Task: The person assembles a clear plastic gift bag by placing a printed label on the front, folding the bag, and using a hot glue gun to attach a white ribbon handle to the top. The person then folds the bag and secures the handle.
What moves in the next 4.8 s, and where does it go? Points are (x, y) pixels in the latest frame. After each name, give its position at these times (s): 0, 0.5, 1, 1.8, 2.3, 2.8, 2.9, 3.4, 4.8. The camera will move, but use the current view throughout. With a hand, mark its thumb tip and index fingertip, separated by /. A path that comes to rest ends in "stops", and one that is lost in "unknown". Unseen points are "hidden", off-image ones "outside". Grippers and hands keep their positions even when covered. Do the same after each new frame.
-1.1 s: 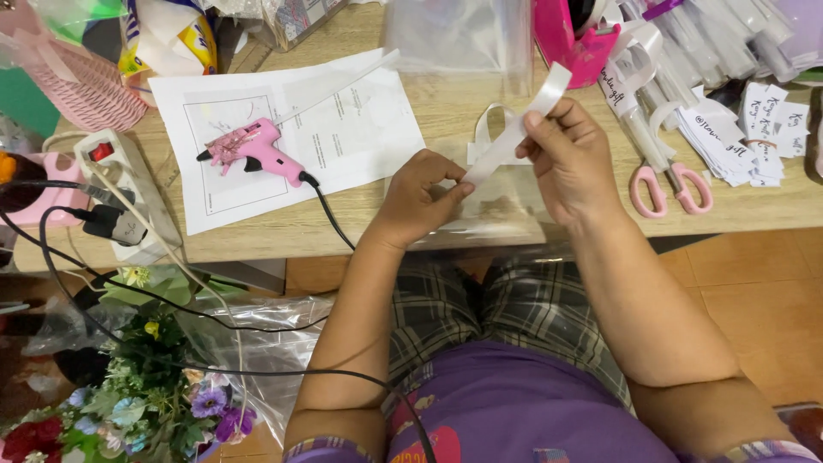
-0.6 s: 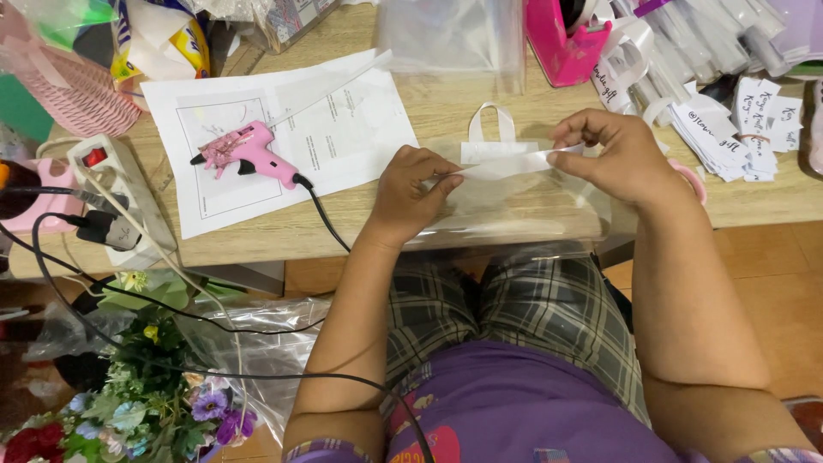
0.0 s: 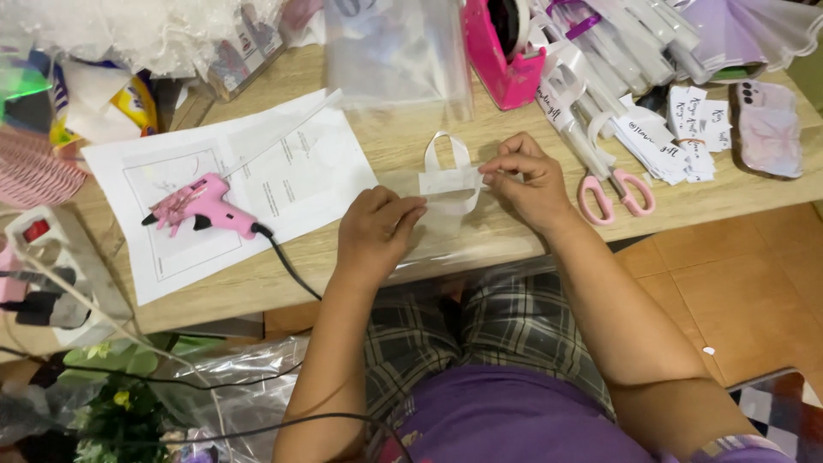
white satin ribbon strip: (463, 207) (471, 206) (453, 196) (446, 139) (449, 131) (458, 139) (456, 136) (465, 129) (446, 132)
left hand: (421, 210)/(421, 207) (423, 198)/(425, 193) (416, 189)/(419, 178) (437, 169)/(426, 171) (444, 163)/(434, 163) (435, 168)/(433, 166) (435, 169)/(431, 167) (441, 168)/(431, 167) (438, 162)/(433, 162)
right hand: (480, 178)/(481, 167) (484, 178)/(486, 168) (485, 177)/(488, 168) (487, 170)/(491, 166) (477, 171)/(480, 163) (490, 161)/(493, 158) (488, 160)/(491, 157) (499, 143)/(500, 140) (475, 169)/(477, 161)

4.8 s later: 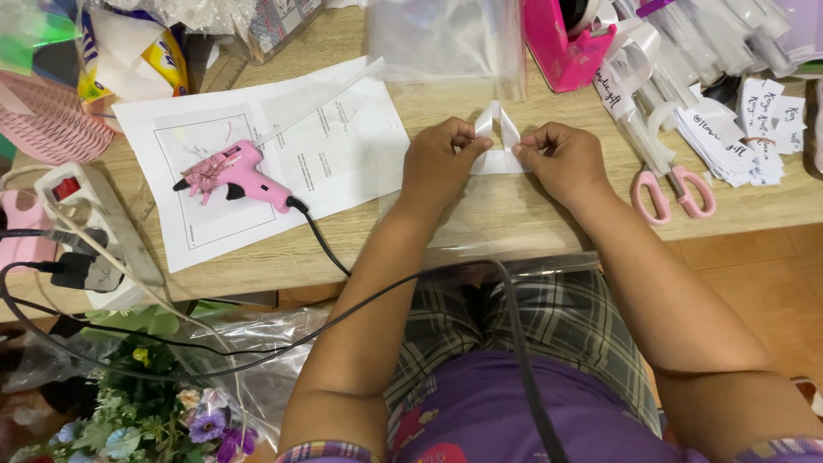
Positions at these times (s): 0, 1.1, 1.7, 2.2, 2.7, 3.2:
right hand: (520, 151)/(523, 143) (533, 173)/(515, 163) (528, 179)/(513, 138) (541, 173)/(524, 127) (506, 189)/(511, 160) (520, 168)/(526, 118)

